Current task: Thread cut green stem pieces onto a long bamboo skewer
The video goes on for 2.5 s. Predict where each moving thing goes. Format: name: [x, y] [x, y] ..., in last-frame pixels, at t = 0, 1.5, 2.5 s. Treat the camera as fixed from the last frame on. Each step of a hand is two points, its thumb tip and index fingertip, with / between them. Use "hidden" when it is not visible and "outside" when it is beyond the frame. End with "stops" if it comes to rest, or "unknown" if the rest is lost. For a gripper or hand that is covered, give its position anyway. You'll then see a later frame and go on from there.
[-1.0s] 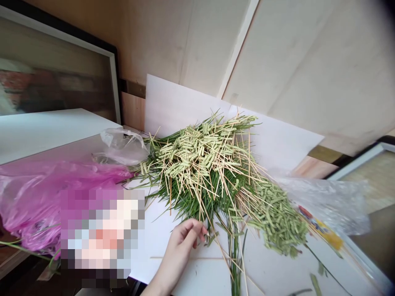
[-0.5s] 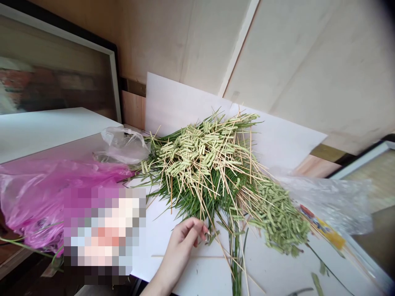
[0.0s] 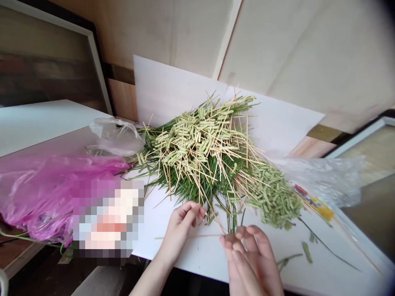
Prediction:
left hand: [200, 205]/[204, 216] [193, 201]/[198, 207] [203, 223]/[209, 211]
right hand: [233, 242]/[244, 228] [258, 235]/[249, 225] [284, 248]/[263, 230]

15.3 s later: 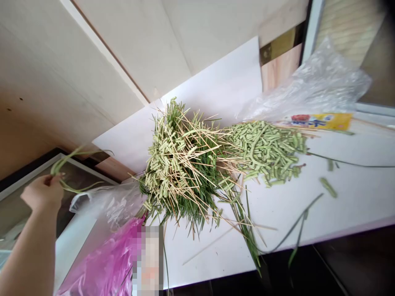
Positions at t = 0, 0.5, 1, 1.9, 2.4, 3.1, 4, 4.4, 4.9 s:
long green bean: hidden hidden [238, 214] [216, 248] [226, 253] stops
long green bean: hidden hidden [235, 208] [221, 233] [219, 237] [225, 226] [268, 217] [258, 234] [251, 238]

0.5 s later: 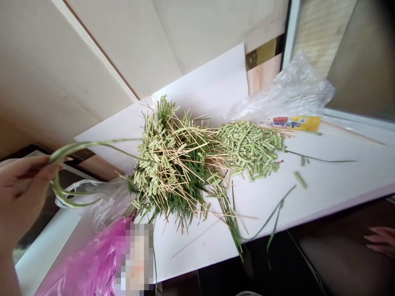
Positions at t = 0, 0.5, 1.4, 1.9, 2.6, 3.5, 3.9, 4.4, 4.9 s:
long green bean: hidden [222, 205] [202, 239] [211, 243] stops
long green bean: hidden [220, 201] [208, 226] [206, 229] [211, 218] [248, 206] [240, 224] [234, 227] [233, 227]

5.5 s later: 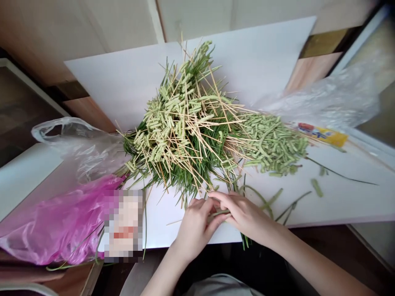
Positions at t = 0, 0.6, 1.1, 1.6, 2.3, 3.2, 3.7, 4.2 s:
long green bean: [256, 194] [271, 202] [276, 230] [303, 212] [254, 201] [238, 190] [275, 194] [350, 188]
left hand: [227, 213]/[222, 211] [225, 209]/[218, 212] [230, 234]/[218, 251] [216, 251]/[204, 277] [229, 198]/[227, 191] [228, 205]/[222, 216] [248, 243]/[240, 268] [228, 240]/[227, 252]
right hand: [224, 211]/[208, 196] [225, 205]/[232, 214] [238, 224]/[243, 229] [301, 190]/[292, 193] [221, 193]/[208, 173] [230, 200]/[233, 207] [247, 237]/[241, 227] [277, 189]/[273, 193]

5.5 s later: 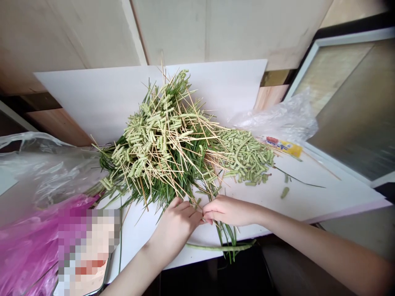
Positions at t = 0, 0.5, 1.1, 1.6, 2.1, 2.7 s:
long green bean: [213, 206] [250, 228] [278, 185] [227, 207] [226, 212] [228, 216]
left hand: [204, 219]/[197, 224] outside [189, 244]/[188, 252] [199, 213]/[200, 205] [215, 214]/[216, 214] [210, 216]/[213, 217]
right hand: [207, 215]/[213, 227] [241, 293]/outside [270, 185]/[266, 188] [219, 184]/[205, 186] [219, 178]/[204, 177] [219, 177]/[206, 174]

